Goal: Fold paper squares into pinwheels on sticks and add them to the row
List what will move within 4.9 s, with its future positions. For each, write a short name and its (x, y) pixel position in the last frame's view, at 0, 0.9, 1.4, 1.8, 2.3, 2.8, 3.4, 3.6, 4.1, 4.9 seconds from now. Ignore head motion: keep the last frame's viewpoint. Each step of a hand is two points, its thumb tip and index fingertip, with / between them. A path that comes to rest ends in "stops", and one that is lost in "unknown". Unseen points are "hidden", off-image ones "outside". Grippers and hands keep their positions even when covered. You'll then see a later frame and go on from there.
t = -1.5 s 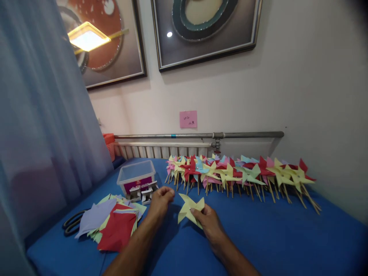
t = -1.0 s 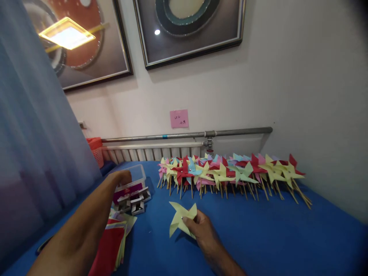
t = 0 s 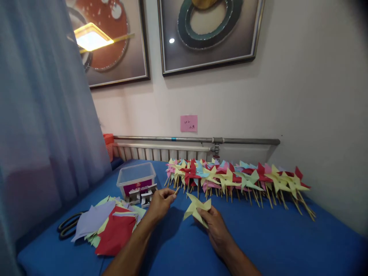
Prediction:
yellow paper pinwheel: (197, 209) (194, 210) (196, 211) (197, 211) (197, 210) (202, 203) (190, 188) (190, 188) (191, 191) (283, 185)
thin wooden stick: (171, 195) hidden hidden hidden hidden (193, 215) (189, 206) (190, 207) (189, 207) (280, 206)
left hand: (177, 195)/(177, 197) (192, 215)/(191, 219) (191, 216)/(191, 219) (191, 216)/(191, 220) (193, 215)/(191, 219) (191, 219)/(188, 222) (192, 206)/(186, 211) (193, 207)/(187, 212) (194, 210)/(186, 215) (197, 215)/(191, 218)
right hand: (195, 207)/(196, 204) (194, 208)/(196, 205) (195, 208)/(194, 204) (195, 208)/(195, 204) (196, 208)/(196, 205) (202, 201)/(203, 201) (187, 217)/(190, 223) (188, 217)/(191, 223) (189, 216)/(191, 221) (273, 210)/(270, 214)

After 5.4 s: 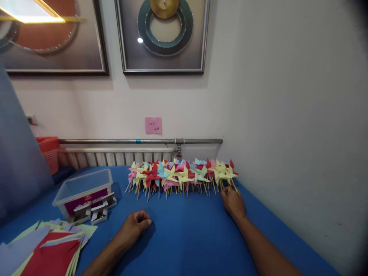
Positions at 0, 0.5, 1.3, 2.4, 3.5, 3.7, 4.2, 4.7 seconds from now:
yellow paper pinwheel: (222, 173) (219, 172) (217, 172) (213, 174) stops
left hand: (154, 220)/(148, 224) (154, 221)/(148, 225) (153, 221)/(148, 225) (138, 219)/(141, 220) (138, 223)/(138, 224) (121, 241)/(123, 242) (50, 269)/(31, 264) (51, 270)/(37, 266)
right hand: (222, 190)/(220, 192) (221, 191)/(219, 192) (219, 191)/(218, 194) (139, 219)/(138, 229) (135, 215)/(137, 228) (135, 216)/(138, 229) (135, 218)/(137, 229) (137, 218)/(139, 229)

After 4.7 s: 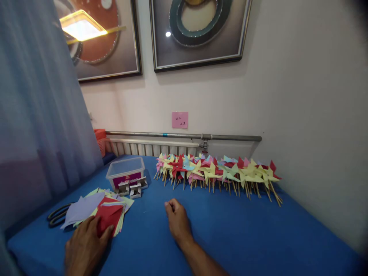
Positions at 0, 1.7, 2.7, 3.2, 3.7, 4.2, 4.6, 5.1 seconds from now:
red pinwheel paper: (108, 217) (175, 200) (183, 204) (185, 201) (179, 201) stops
left hand: (106, 223)/(98, 218) (173, 191)/(170, 194) (173, 201)/(179, 202) (177, 200)/(179, 197) (179, 199)/(172, 202) stops
right hand: (165, 201)/(167, 211) (179, 192)/(175, 195) (181, 196)/(178, 200) (180, 200)/(182, 199) (179, 198)/(177, 199) stops

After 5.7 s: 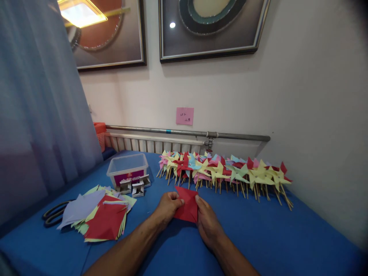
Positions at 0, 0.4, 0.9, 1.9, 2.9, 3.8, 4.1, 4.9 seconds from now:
red pinwheel paper: (187, 205) (187, 208) (187, 208) (187, 212) (180, 200) (183, 204) stops
right hand: (194, 193)/(185, 197) (188, 199)/(189, 198) (190, 196)/(190, 200) (186, 204)/(190, 203) stops

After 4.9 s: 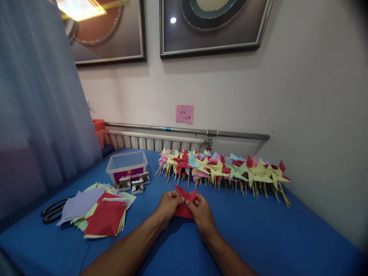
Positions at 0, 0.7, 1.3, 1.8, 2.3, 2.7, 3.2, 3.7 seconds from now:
red pinwheel paper: (185, 203) (184, 204) (178, 194) (182, 195) (182, 195) (186, 202) stops
left hand: (187, 198)/(180, 200) (188, 201)/(181, 202) (181, 193)/(176, 194) (184, 196)/(178, 197) (184, 194)/(180, 198) (189, 200)/(181, 203) stops
right hand: (184, 199)/(187, 195) (183, 200)/(186, 193) (183, 201)/(182, 202) (186, 200)/(185, 207) (185, 198)/(189, 203) (184, 198)/(183, 197) (186, 197)/(184, 197) (186, 197)/(185, 199)

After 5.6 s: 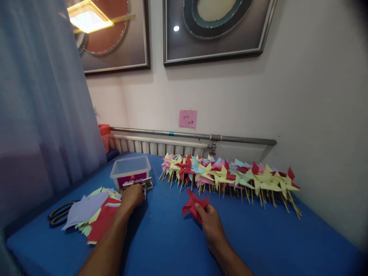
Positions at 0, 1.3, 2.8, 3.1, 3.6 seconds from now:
left hand: (141, 193)/(141, 195) (146, 185)/(147, 189) (186, 208)/(187, 209) (187, 209)/(187, 211) (188, 208)/(185, 210)

